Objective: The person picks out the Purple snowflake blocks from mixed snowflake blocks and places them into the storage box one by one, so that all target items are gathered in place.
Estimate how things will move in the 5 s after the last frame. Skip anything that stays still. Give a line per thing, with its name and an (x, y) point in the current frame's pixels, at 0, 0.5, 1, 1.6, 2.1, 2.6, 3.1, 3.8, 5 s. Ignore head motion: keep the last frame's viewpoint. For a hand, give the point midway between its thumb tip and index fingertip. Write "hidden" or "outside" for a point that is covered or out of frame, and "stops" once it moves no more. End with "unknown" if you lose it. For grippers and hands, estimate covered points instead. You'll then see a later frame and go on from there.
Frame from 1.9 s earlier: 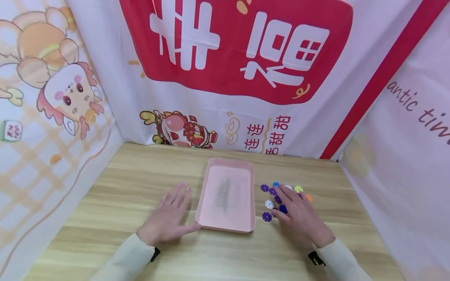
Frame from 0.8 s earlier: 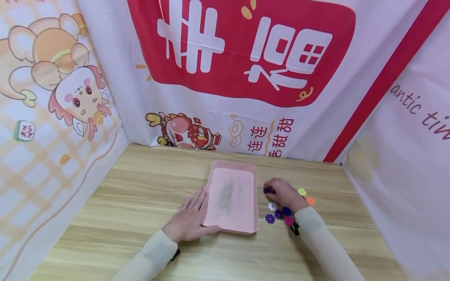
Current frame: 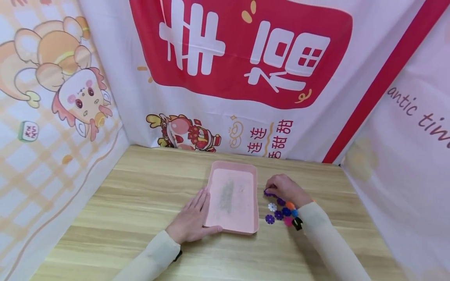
purple snowflake block: (267, 193) (261, 192) (238, 200) (220, 211) (218, 214) stops
right hand: (262, 192) (255, 191) (234, 197) (216, 207) (214, 211) (219, 209) (251, 208) (267, 216) (265, 216)

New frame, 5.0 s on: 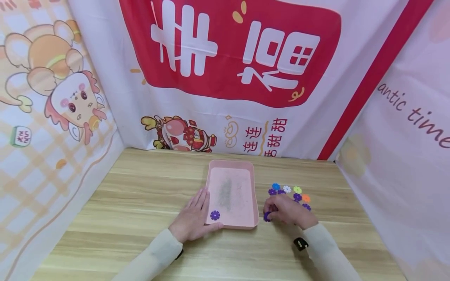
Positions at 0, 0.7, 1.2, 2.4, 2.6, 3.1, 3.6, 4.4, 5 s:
purple snowflake block: (267, 216) (255, 197) (227, 195) (217, 203) stops
right hand: (262, 214) (253, 195) (226, 193) (214, 197) (217, 195) (238, 189) (263, 198) (271, 212) (272, 211)

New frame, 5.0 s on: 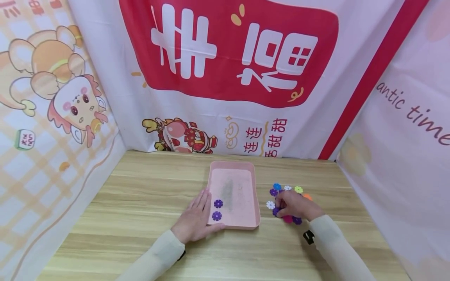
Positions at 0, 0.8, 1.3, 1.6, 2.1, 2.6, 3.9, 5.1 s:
purple snowflake block: (276, 212) (272, 199) (252, 180) (236, 181) (220, 189) (220, 192) stops
right hand: (273, 212) (269, 197) (248, 179) (233, 179) (217, 185) (216, 188) (261, 182) (267, 193)

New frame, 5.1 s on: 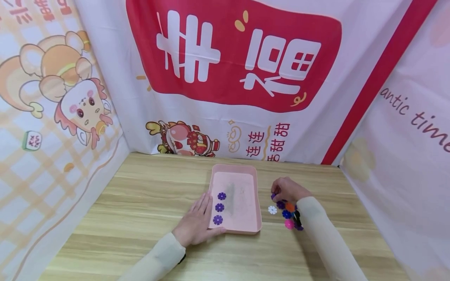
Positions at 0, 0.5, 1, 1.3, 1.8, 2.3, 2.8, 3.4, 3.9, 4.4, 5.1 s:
purple snowflake block: (274, 197) (275, 196) (265, 181) (251, 176) (231, 179) (225, 185) stops
right hand: (269, 197) (271, 194) (264, 181) (250, 176) (230, 178) (225, 183) (223, 184) (238, 180) (269, 190) (276, 208) (275, 204)

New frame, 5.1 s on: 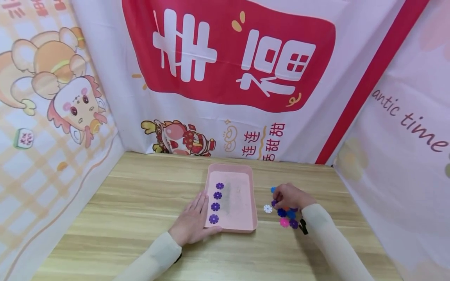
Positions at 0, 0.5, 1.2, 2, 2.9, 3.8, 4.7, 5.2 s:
purple snowflake block: (275, 204) (275, 202) (273, 196) (249, 173) (222, 175) stops
right hand: (270, 203) (271, 203) (270, 195) (245, 172) (219, 174) (228, 172) (278, 198) (274, 200)

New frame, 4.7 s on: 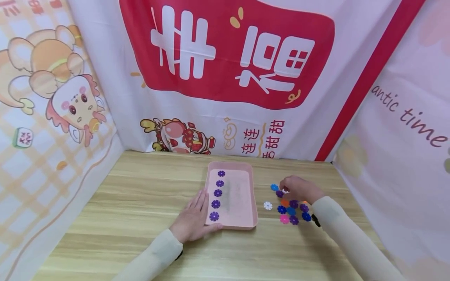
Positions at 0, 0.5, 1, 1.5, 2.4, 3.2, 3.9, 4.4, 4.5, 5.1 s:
purple snowflake block: (280, 194) (279, 192) (280, 192) (279, 193) (281, 194) (264, 191) (245, 204) (242, 212) (243, 213) (243, 217)
right hand: (278, 195) (274, 197) (274, 196) (274, 196) (276, 193) (260, 189) (240, 201) (236, 209) (236, 210) (235, 213)

